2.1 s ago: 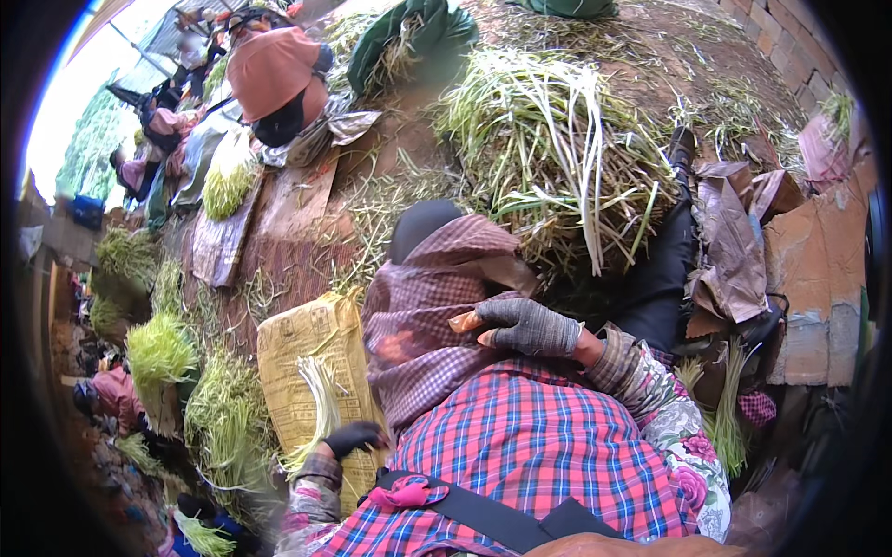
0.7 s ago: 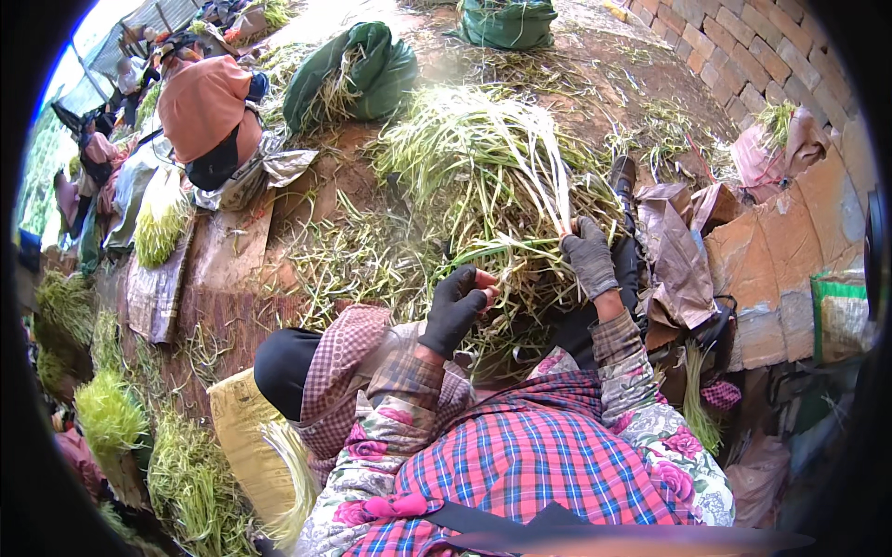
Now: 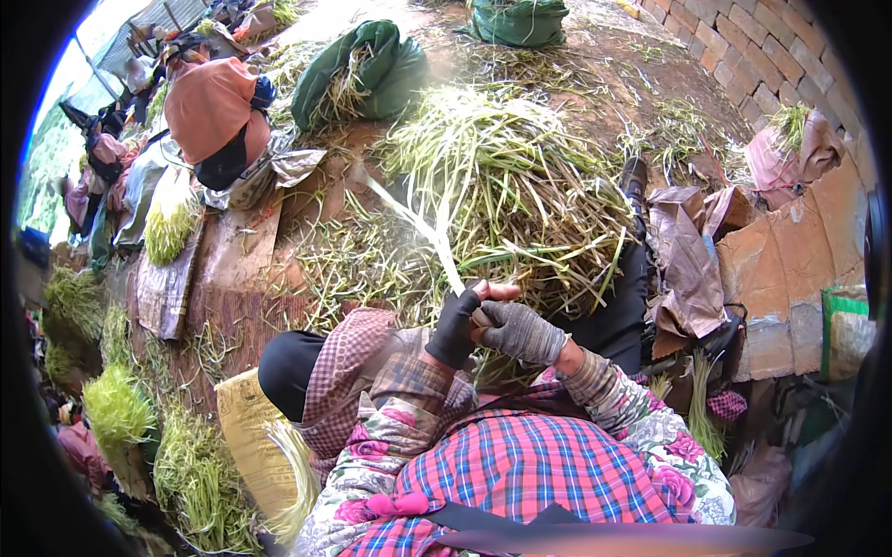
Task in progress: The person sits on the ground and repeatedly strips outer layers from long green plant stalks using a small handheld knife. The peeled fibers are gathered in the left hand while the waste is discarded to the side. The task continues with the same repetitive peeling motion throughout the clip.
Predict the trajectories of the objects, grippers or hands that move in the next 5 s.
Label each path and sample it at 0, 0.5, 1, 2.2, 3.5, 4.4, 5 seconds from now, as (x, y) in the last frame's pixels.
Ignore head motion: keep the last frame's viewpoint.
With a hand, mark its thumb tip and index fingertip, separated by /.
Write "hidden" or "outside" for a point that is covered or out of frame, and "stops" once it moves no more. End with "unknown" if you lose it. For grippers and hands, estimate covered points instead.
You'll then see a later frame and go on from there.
bunch of pale peeled stalks: (443, 251) (340, 252) (363, 282) (413, 272) (335, 274) (400, 274) (411, 267)
left hand: (475, 279)/(503, 296) (336, 256)/(356, 295) (362, 260)/(380, 290) (435, 266)/(451, 273) (384, 267)/(376, 260) (427, 271)/(433, 267) (443, 278)/(449, 277)
right hand: (473, 337)/(470, 322) (511, 275)/(506, 265) (539, 181)/(550, 174) (502, 307)/(506, 298) (478, 342)/(482, 338) (478, 325)/(476, 320) (502, 333)/(490, 317)

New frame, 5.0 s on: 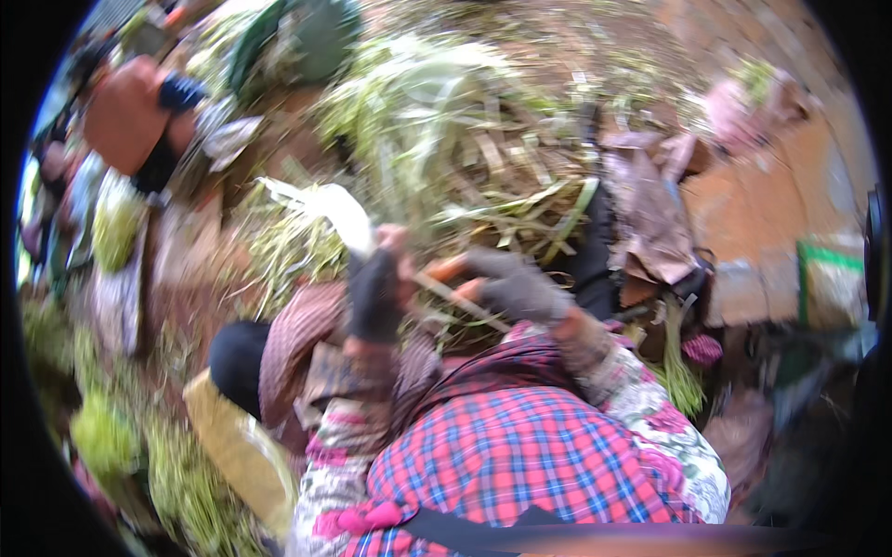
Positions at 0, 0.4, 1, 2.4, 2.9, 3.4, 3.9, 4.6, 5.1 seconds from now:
bunch of pale peeled stalks: (355, 230) (389, 240) (324, 240) (373, 246) (369, 244) (355, 251) (293, 265) (314, 251) (327, 252)
left hand: (392, 237)/(399, 235) (416, 247)/(423, 248) (350, 231)/(356, 230) (399, 247)/(401, 236) (416, 254)/(402, 236) (401, 255)/(384, 232) (324, 255)/(302, 244) (351, 243)/(339, 232) (347, 239)/(362, 240)
right hand: (465, 292)/(449, 275) (435, 311)/(432, 302) (558, 382)/(538, 381) (449, 308)/(439, 292) (442, 264)/(448, 261) (484, 287)/(487, 269) (530, 301)/(530, 303) (437, 307)/(430, 286) (451, 168)/(451, 152)

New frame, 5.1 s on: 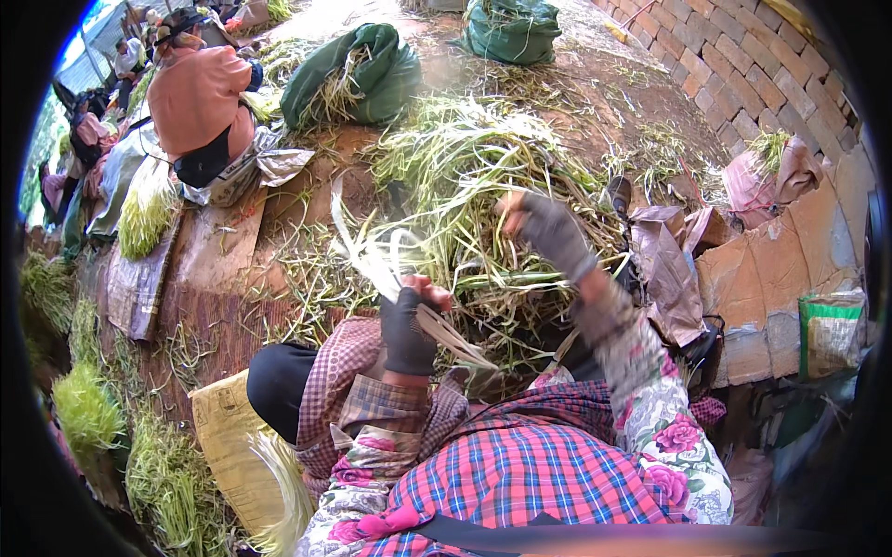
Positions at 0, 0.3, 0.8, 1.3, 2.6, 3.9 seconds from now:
bunch of pale peeled stalks: (393, 285) (392, 282) (395, 283) (406, 288) (417, 284) (433, 285)
left hand: (415, 277)/(427, 281) (410, 272)/(427, 280) (411, 274)/(427, 280) (417, 273)/(436, 280) (438, 278)/(452, 283) (469, 295)/(468, 293)
right hand: (513, 230)/(515, 215) (550, 184)/(563, 171) (553, 266)/(554, 247) (545, 256)/(549, 241) (528, 283)/(535, 269) (490, 340)/(496, 334)

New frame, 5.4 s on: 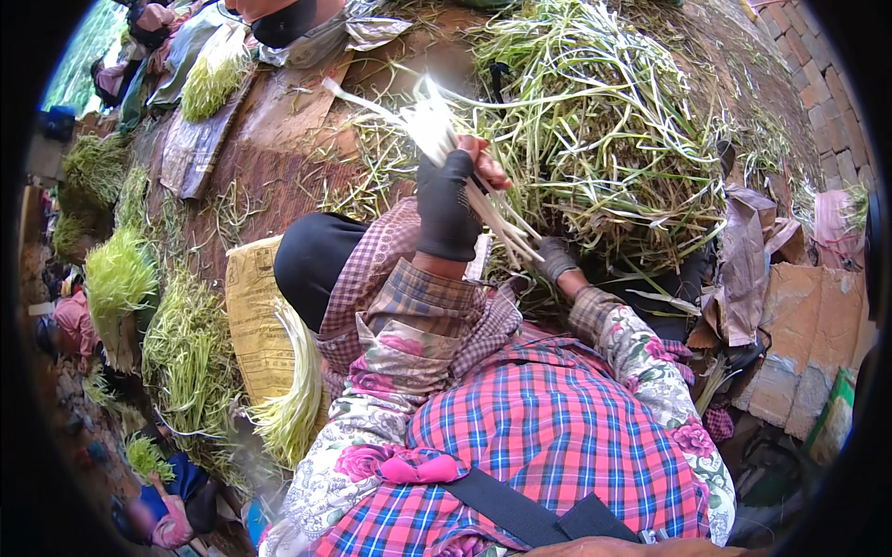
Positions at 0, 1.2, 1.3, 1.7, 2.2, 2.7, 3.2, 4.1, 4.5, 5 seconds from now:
bunch of pale peeled stalks: (443, 150) (516, 158) (515, 160) (492, 159) (507, 155) (393, 153) (482, 164) (517, 172) (533, 163) (521, 163)
left hand: (466, 140)/(481, 145) (552, 201)/(542, 174) (550, 198)/(539, 171) (540, 185)/(521, 158) (552, 188)/(535, 163) (441, 138)/(422, 133) (528, 167)/(511, 161) (553, 183)/(555, 179) (565, 176)/(568, 180) (552, 178)/(559, 179)
right hand: (525, 252)/(532, 246) (567, 215)/(564, 217) (567, 213)/(569, 221) (552, 263)/(559, 263) (555, 226)/(548, 220) (675, 281)/(671, 273) (576, 264)/(569, 262) (543, 266)/(534, 259) (556, 259)/(545, 248) (545, 278)/(532, 274)

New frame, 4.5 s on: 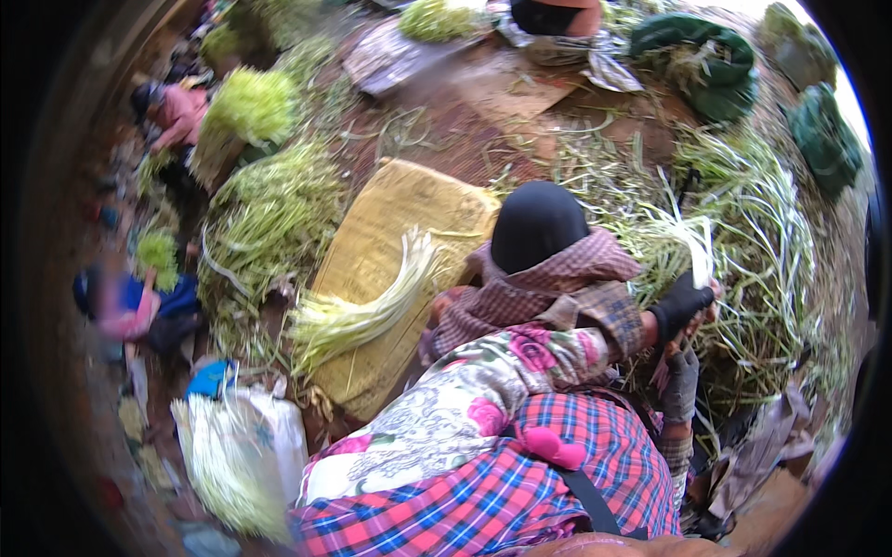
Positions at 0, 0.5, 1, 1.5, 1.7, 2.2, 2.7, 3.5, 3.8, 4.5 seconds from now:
bunch of pale peeled stalks: (700, 265) (697, 259) (683, 212) (672, 238) (683, 252) (673, 230) (688, 263) (681, 245) (658, 215) (666, 217)
left hand: (716, 288)/(713, 293) (712, 283)/(712, 287) (703, 248)/(706, 248) (692, 248)/(689, 251) (699, 261)/(698, 263) (695, 234)/(695, 239) (708, 280)/(705, 274) (704, 276)/(702, 250) (682, 236)/(680, 206) (696, 237)/(693, 222)
right hand: (672, 345)/(665, 333) (662, 353)/(652, 345) (710, 356)/(710, 346) (773, 325)/(778, 326) (740, 340)/(746, 330) (795, 294)/(797, 297) (717, 346)/(723, 343) (730, 326)/(727, 327) (747, 420)/(741, 422) (678, 333)/(678, 323)

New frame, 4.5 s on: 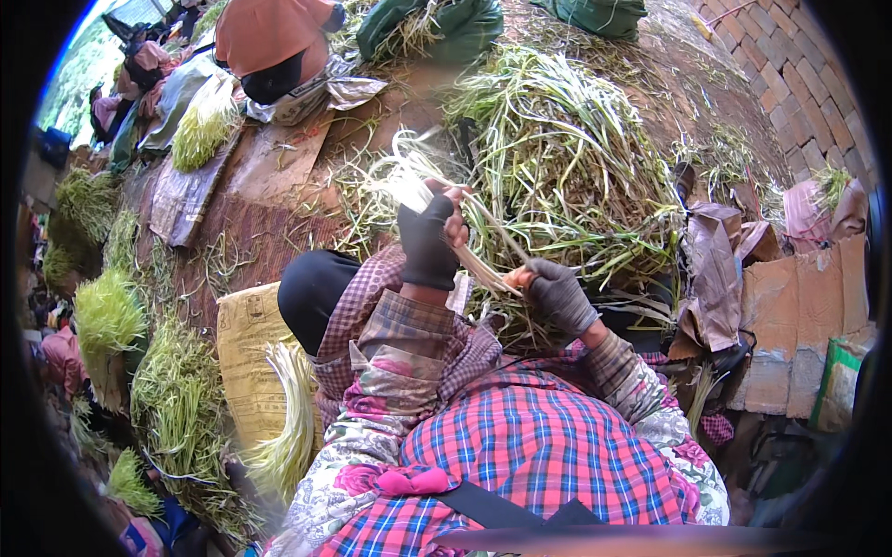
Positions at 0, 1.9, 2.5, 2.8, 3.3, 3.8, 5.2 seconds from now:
bunch of pale peeled stalks: (421, 199) (484, 223) (469, 210) (460, 210) (453, 209) (468, 208) (437, 199)
left hand: (460, 194)/(453, 181) (515, 240)/(505, 238) (503, 225)/(492, 220) (489, 222)/(483, 217) (477, 221)/(475, 215) (499, 226)/(494, 223) (462, 203)/(458, 196)
right hand: (518, 277)/(513, 268) (537, 271)/(534, 273) (514, 263)/(518, 253) (525, 269)/(528, 262) (553, 319)/(551, 318) (511, 255)/(503, 259) (539, 277)/(551, 226)

